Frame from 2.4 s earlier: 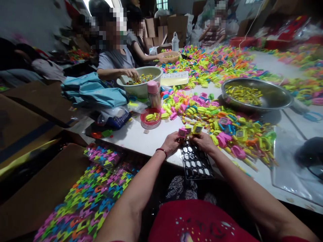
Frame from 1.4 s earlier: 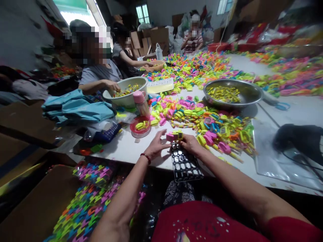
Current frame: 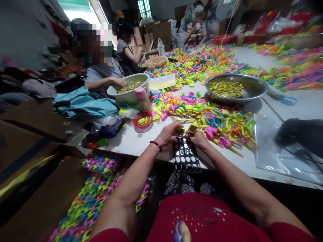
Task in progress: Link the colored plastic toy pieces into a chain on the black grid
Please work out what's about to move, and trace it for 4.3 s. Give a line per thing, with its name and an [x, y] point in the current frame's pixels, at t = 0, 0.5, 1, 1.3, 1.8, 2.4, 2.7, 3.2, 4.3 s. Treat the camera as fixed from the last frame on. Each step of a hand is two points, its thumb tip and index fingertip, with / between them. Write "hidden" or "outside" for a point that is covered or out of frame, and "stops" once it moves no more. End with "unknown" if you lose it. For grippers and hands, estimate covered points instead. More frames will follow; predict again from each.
yellow toy piece: [193, 128] [187, 125] [189, 126] [190, 129] [186, 126] stops
pink toy piece: hidden hidden hidden hidden hidden [210, 108] [200, 125] [193, 127] [191, 130]
left hand: [180, 134]/[184, 127] [180, 134]/[184, 127] [181, 135]/[185, 127] [183, 136]/[186, 127] [178, 134]/[180, 121] [183, 149]/[186, 145] [184, 153]/[184, 148] [183, 154]/[183, 149] [183, 134]/[188, 126]
right hand: [186, 136]/[186, 135] [186, 136]/[184, 136] [189, 137]/[185, 136] [189, 138]/[186, 137] [198, 130]/[195, 127] [218, 114]/[216, 113] [194, 133]/[193, 133] [190, 135]/[190, 137] [191, 137]/[190, 139]

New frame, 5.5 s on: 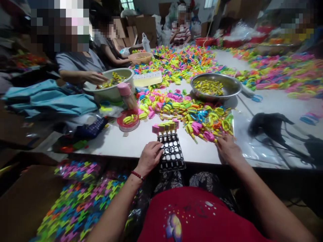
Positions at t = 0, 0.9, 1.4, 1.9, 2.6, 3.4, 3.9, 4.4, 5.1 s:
black plastic grid: [171, 151] [174, 155] [178, 153] [179, 150] [177, 154] [179, 150] [180, 154] [180, 153] [178, 151]
pink toy piece: [209, 136] [167, 136] [164, 135] [165, 136] [165, 138] [163, 137] [164, 138] [166, 138] [163, 137]
yellow toy piece: hidden [188, 131] [188, 131] [191, 131] [170, 134] [168, 134] stops
pink toy piece: hidden hidden hidden [192, 129] [192, 129] [195, 129] [178, 134] [175, 133] [172, 132]
left hand: [163, 150]/[164, 146] [168, 153]/[170, 155] [168, 152]/[168, 151] [165, 142]/[165, 143] [165, 144]/[166, 143] [166, 143]/[166, 144] [166, 144]/[167, 143] [166, 144]/[167, 145] [163, 145]/[162, 143]
right hand: [218, 143]/[218, 142] [164, 142]/[164, 144] [171, 141]/[170, 138] [194, 140]/[194, 140] [170, 141]/[167, 141] [201, 138]/[202, 137] [173, 140]/[173, 140] [174, 140]/[170, 141] [201, 137]/[199, 137]

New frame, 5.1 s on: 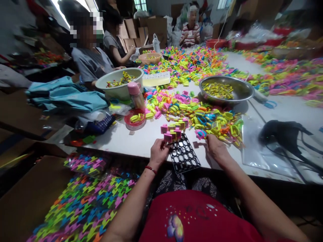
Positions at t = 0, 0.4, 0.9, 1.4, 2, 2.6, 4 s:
pink toy piece: [201, 134] [194, 131] [185, 131] [182, 134] [188, 131] stops
blue toy piece: hidden hidden [201, 133] [201, 133] [201, 134] [201, 135] [193, 127]
left hand: [167, 146]/[166, 143] [175, 137]/[177, 125] [177, 137]/[181, 129] [178, 138]/[182, 131] [183, 138]/[187, 128] [185, 135]/[190, 128] [174, 148]/[179, 142]
right hand: [206, 141]/[204, 140] [195, 138]/[194, 138] [180, 139]/[179, 140] [181, 141]/[179, 140] [210, 138]/[209, 136] [201, 139]/[200, 135] [218, 140]/[217, 136]

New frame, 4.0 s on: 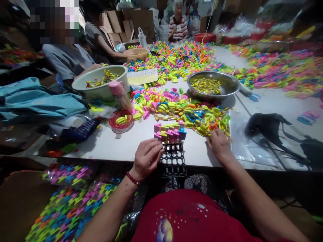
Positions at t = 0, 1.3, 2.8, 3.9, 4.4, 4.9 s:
black plastic grid: [173, 157] [175, 155] [177, 157] [174, 150] [177, 152] [174, 154]
yellow toy piece: [214, 128] [164, 144] [166, 144] [159, 139] [163, 139] [163, 141]
yellow toy piece: hidden [192, 138] [173, 141] [168, 138] stops
yellow toy piece: hidden hidden hidden [223, 128] [196, 134] [176, 138]
left hand: [161, 152]/[165, 145] [166, 157]/[164, 154] [167, 150]/[167, 152] [163, 145]/[163, 145] [165, 148]/[166, 146] [164, 149]/[165, 149]
right hand: [206, 138]/[206, 135] [164, 150]/[163, 150] [172, 147]/[169, 149] [225, 133]/[227, 135] [187, 143]/[186, 143] [173, 144]/[170, 144]

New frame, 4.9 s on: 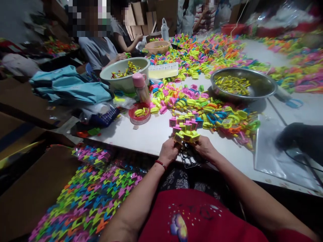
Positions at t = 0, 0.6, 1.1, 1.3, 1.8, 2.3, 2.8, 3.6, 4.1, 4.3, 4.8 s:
black plastic grid: [189, 152] [191, 150] [189, 149] [192, 148] [192, 148] [202, 152] [203, 150] stops
green toy piece: [255, 124] [255, 124] [257, 124] [257, 124] [258, 125] [234, 131] [204, 132] hidden hidden hidden hidden
yellow toy piece: hidden hidden hidden hidden hidden hidden hidden hidden [235, 118] [231, 125] [210, 131]
left hand: [180, 145]/[181, 145] [181, 145]/[181, 145] [180, 144]/[180, 145] [180, 143]/[180, 143] [177, 143]/[177, 140] [191, 141]/[197, 129] [196, 139]/[201, 132] [195, 133]/[208, 124] [195, 135]/[206, 127] [198, 136]/[206, 129] [199, 136]/[206, 129]
right hand: [191, 142]/[187, 141] [192, 141]/[187, 139] [191, 142]/[186, 140] [216, 136]/[213, 132] [246, 128]/[252, 133] [215, 136]/[213, 134] [198, 139]/[192, 137] [241, 122]/[238, 123] [231, 131]/[229, 131] [219, 133]/[218, 133] [205, 143]/[203, 143]

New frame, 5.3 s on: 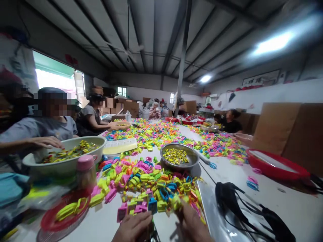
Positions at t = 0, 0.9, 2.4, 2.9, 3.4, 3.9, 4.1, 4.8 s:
black plastic grid: [150, 235] [150, 235] [150, 235] [150, 235] [150, 235] [150, 235] outside outside
yellow toy piece: [176, 202] [163, 220] [161, 222] [159, 216] [153, 216] [146, 216] stops
left hand: [144, 236]/[154, 217] [153, 238]/[159, 222] [155, 237]/[161, 220] [167, 222]/[166, 199] [164, 222]/[166, 206] [153, 222]/[156, 200] outside outside
right hand: [176, 211]/[174, 208] [164, 236]/[162, 236] [163, 240]/[156, 236] [162, 225]/[161, 228] unknown

